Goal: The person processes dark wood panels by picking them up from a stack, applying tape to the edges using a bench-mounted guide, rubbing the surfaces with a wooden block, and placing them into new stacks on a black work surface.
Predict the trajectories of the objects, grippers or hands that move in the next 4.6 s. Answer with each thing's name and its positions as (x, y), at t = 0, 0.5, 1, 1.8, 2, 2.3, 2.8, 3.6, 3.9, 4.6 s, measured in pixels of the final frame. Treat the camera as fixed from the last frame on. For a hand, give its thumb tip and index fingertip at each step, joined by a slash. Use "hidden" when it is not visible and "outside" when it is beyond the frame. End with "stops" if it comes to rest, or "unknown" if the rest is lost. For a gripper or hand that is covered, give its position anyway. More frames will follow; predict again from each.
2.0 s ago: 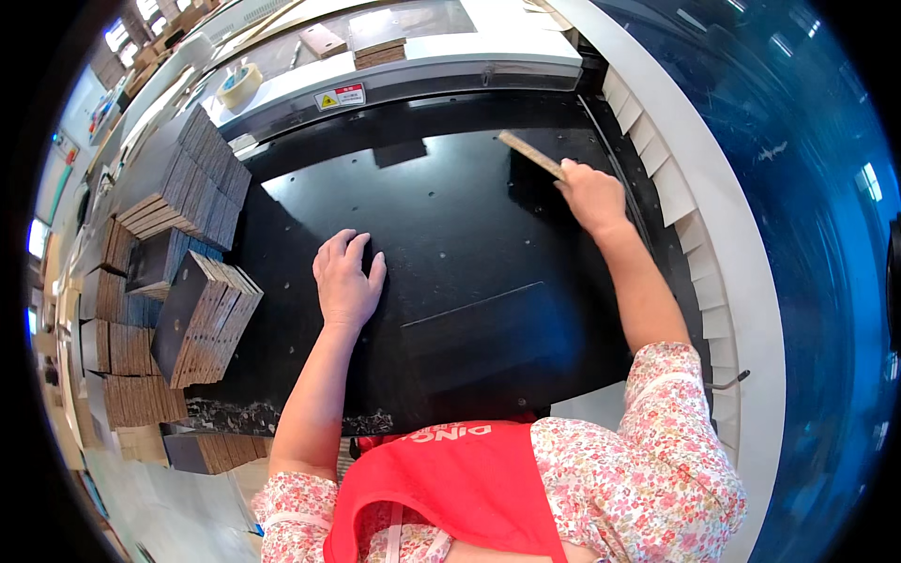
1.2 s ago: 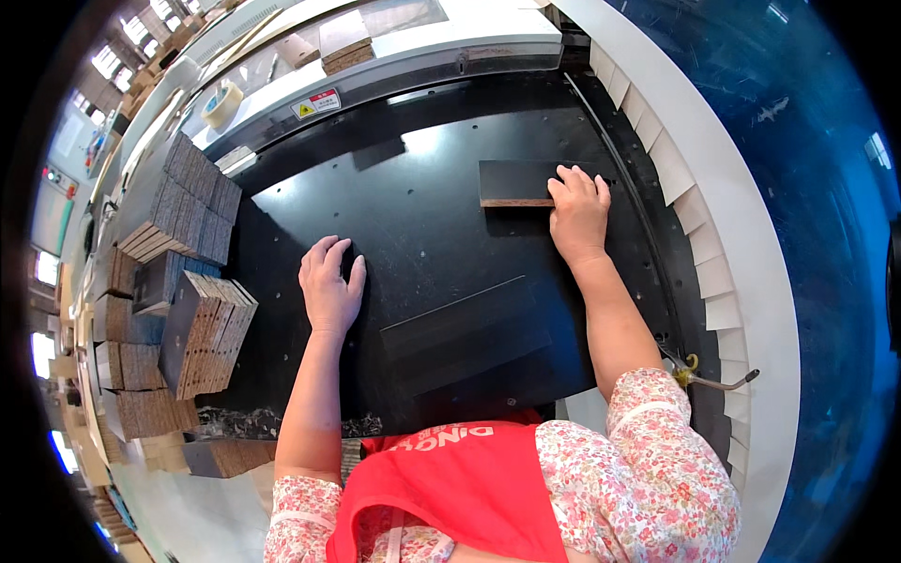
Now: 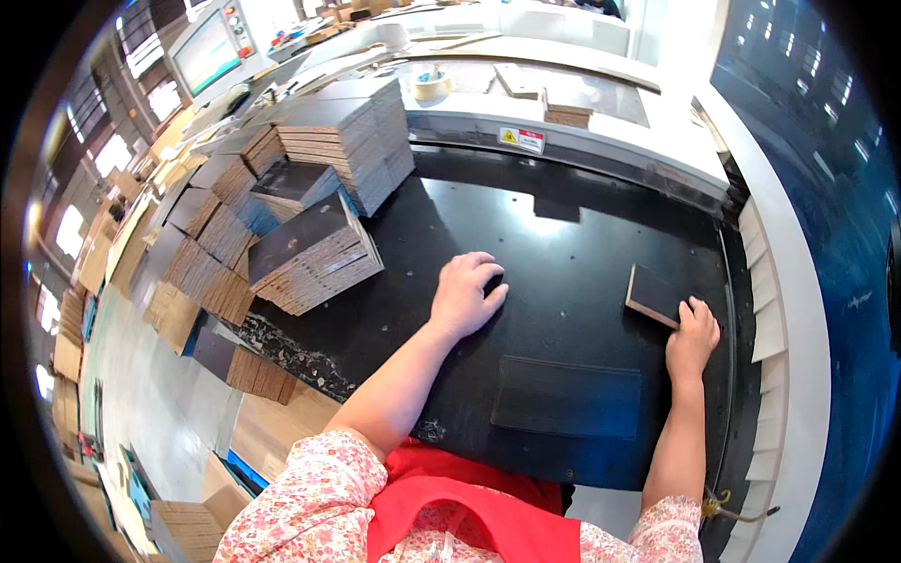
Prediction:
dark wood panel with two holes: hidden hidden hidden (618, 192) (618, 192) (618, 192) (609, 187) (546, 250) stops
left hand: (501, 289)/(498, 273) (495, 285)/(494, 271) (491, 286)/(489, 270) (491, 289)/(491, 271) (498, 280)/(497, 263) (546, 232)/(541, 206) (571, 207)/(558, 175) (510, 272)/(502, 252) (510, 275)/(506, 251) (514, 280)/(510, 249)
right hand: (684, 327)/(683, 305) (682, 328)/(681, 303) (651, 326)/(655, 314) (651, 326)/(659, 311) (651, 318)/(658, 304) (647, 311)/(654, 301) stops

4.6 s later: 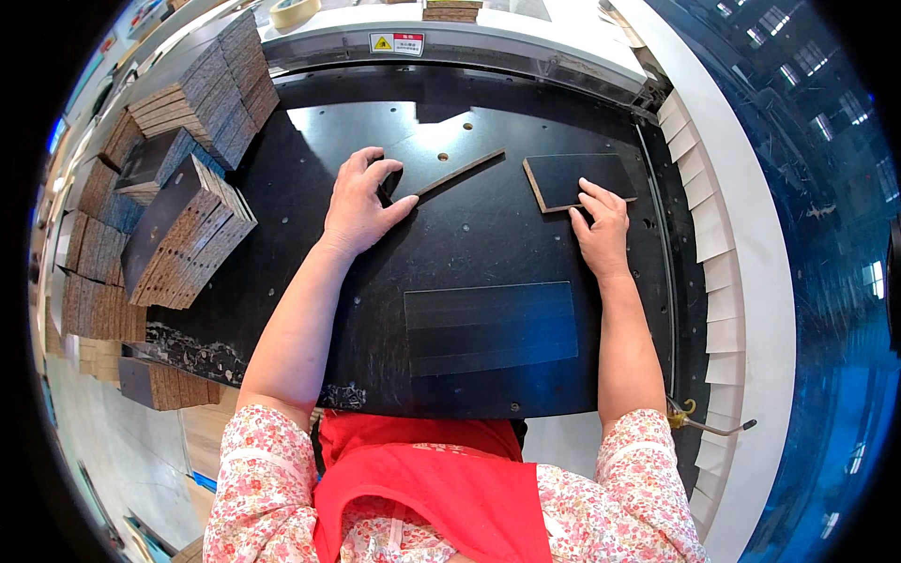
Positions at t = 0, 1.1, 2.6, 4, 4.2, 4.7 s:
dark rectangular wood panel: (579, 182) (616, 112) (613, 110) hidden hidden hidden
dark wood panel with two holes: (439, 152) (464, 95) (407, 113) (665, 179) (664, 174) (663, 126)
right hand: (573, 211)/(577, 196) (614, 122)/(620, 120) (539, 110)/(567, 94) (662, 175)/(674, 168) (662, 170)/(676, 164) (668, 146)/(681, 152)

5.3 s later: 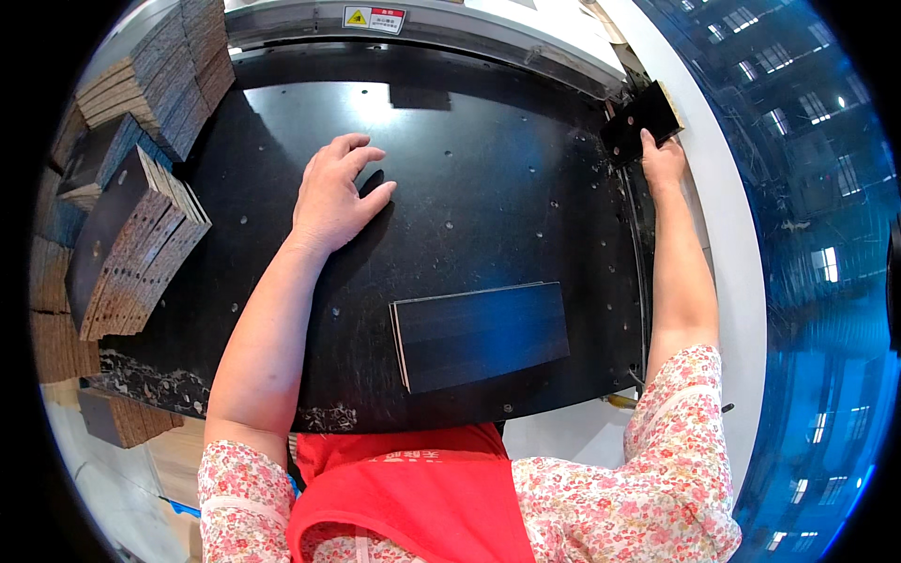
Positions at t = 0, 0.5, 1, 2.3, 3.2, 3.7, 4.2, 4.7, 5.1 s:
dark wood panel with two holes: (641, 124) (649, 120) (605, 146) (642, 152) (640, 144) (636, 148) (619, 184) (628, 136) (617, 155)
right hand: (645, 127)/(654, 134) (645, 128)/(654, 132) (615, 171)/(617, 160) (638, 160)/(641, 162) (622, 162)/(627, 162) (624, 164)/(630, 167) (612, 187)/(629, 178) (635, 122)/(666, 103) (647, 187)/(663, 158)

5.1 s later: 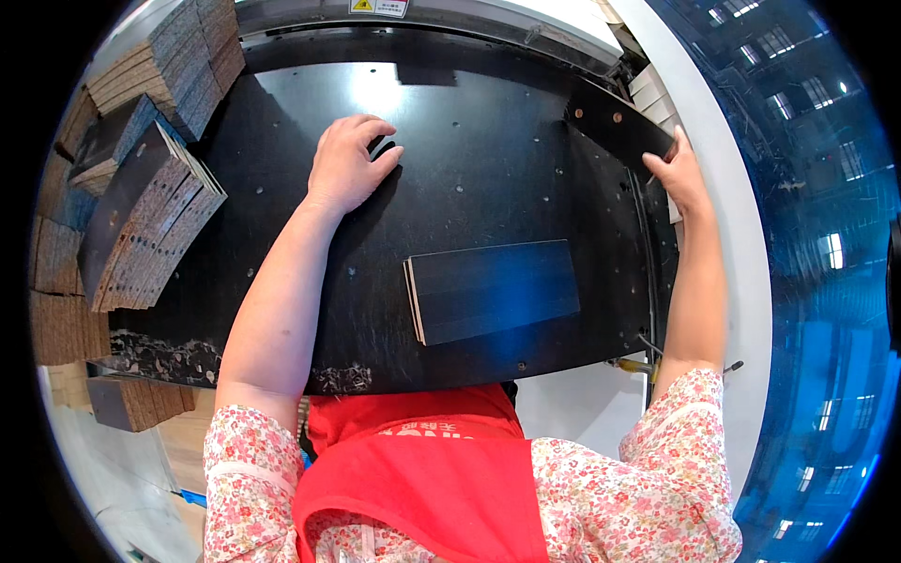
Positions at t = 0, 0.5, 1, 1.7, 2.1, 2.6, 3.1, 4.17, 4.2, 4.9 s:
dark wood panel with two holes: (619, 127) (610, 149) (554, 121) (292, 101) (123, 164) (120, 183) (118, 199) stops
left hand: (392, 149)/(388, 130) (397, 148)/(391, 130) (393, 141)/(387, 127) (357, 185)/(265, 46) (115, 247)/(104, 149) (118, 252)/(113, 163) (134, 199)/(122, 112) (372, 150)/(369, 147) stops
right hand: (650, 157)/(665, 130) (621, 175)/(624, 158) (596, 157)/(590, 134) (499, 228)/(509, 168) (566, 197)/(568, 174) (588, 201)/(591, 177) (582, 200)/(586, 177) (574, 194)/(571, 183) (574, 195)/(571, 184) (568, 200)/(565, 186)

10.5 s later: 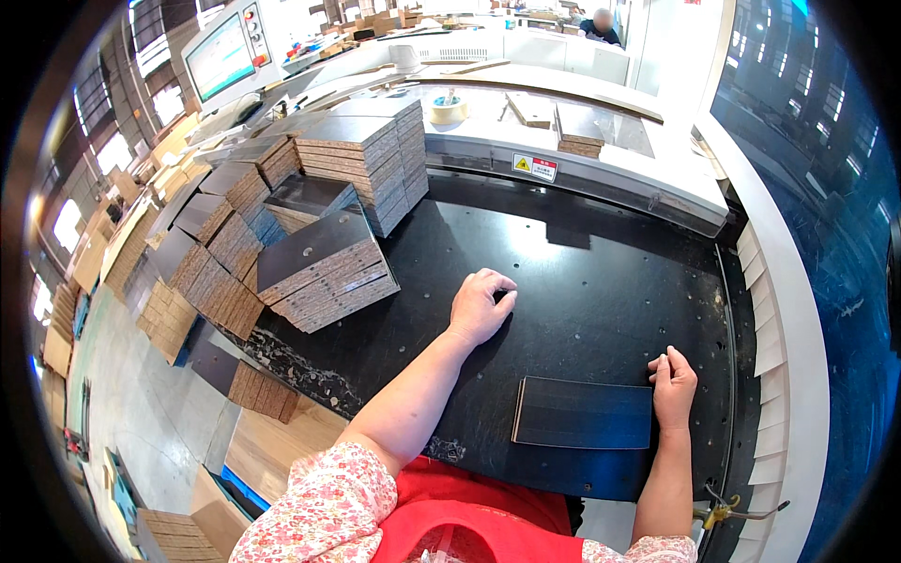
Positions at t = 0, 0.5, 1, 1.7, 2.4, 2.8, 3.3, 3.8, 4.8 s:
right hand: (662, 357)/(662, 345) (661, 357)/(661, 345) (661, 357)/(661, 344) (661, 357)/(661, 344) (662, 356)/(662, 343) (664, 353)/(663, 341) (663, 354)/(663, 342) (660, 356)/(660, 343) (624, 250)/(624, 236)

